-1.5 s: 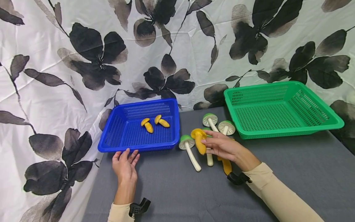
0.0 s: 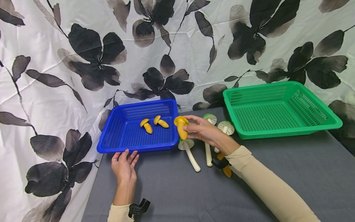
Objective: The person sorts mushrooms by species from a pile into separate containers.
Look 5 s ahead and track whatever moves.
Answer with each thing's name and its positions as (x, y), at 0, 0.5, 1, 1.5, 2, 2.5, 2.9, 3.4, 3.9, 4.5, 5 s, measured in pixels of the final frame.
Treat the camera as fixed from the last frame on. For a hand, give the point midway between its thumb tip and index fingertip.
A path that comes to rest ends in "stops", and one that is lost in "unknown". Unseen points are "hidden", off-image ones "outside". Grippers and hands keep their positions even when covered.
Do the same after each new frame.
yellow toy mushroom: (181, 127) (176, 124) (171, 120) (166, 118) (161, 117) (148, 143) stops
right hand: (186, 122) (180, 119) (176, 115) (170, 113) (167, 111) (172, 113) (180, 113) (192, 116) (203, 125) (215, 136) (224, 146)

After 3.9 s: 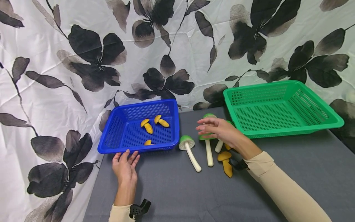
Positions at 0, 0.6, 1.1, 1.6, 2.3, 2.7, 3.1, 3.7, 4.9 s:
yellow toy mushroom: (226, 164) (226, 164) (226, 164) (226, 164) (226, 164) (224, 163) (221, 164) (222, 165) (216, 151)
right hand: (204, 125) (215, 137) (225, 146) (231, 149) (235, 152) (230, 155) (226, 158) (225, 159) (221, 142)

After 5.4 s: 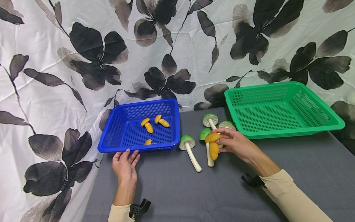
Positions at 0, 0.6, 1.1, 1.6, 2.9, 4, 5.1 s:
yellow toy mushroom: (214, 146) (208, 137) (205, 134) (201, 130) (178, 120) (158, 130) (158, 130)
right hand: (218, 137) (214, 129) (210, 125) (206, 121) (184, 112) (184, 112) (207, 117)

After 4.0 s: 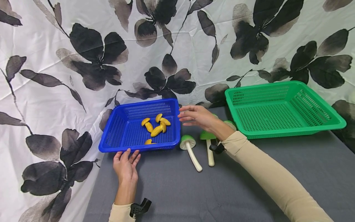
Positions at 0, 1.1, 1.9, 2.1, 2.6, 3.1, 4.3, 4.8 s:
yellow toy mushroom: hidden (235, 146) (235, 146) (235, 146) (235, 146) (235, 146) (228, 150) (227, 150)
right hand: (184, 112) (207, 117) (227, 131) (232, 135) (239, 143) (252, 144) (240, 144) (233, 146)

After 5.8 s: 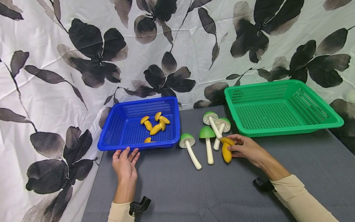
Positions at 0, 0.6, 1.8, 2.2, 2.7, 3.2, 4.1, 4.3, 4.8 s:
yellow toy mushroom: (227, 149) (220, 141) (198, 126) (189, 123) (180, 121) (174, 120) (165, 134) stops
right hand: (231, 143) (224, 134) (202, 120) (193, 117) (184, 115) (178, 114) (182, 115) (183, 116) (188, 119)

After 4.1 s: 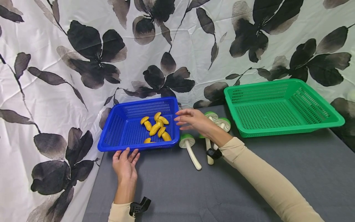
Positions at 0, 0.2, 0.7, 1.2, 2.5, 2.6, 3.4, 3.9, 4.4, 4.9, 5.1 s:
left hand: (128, 148) (128, 148) (129, 149) (132, 150) (162, 148) (164, 148) (179, 151) (185, 152) (193, 152) (197, 151) (198, 150)
right hand: (182, 116) (183, 117) (188, 119) (200, 120) (253, 122) (259, 123) (302, 126) (317, 124) stops

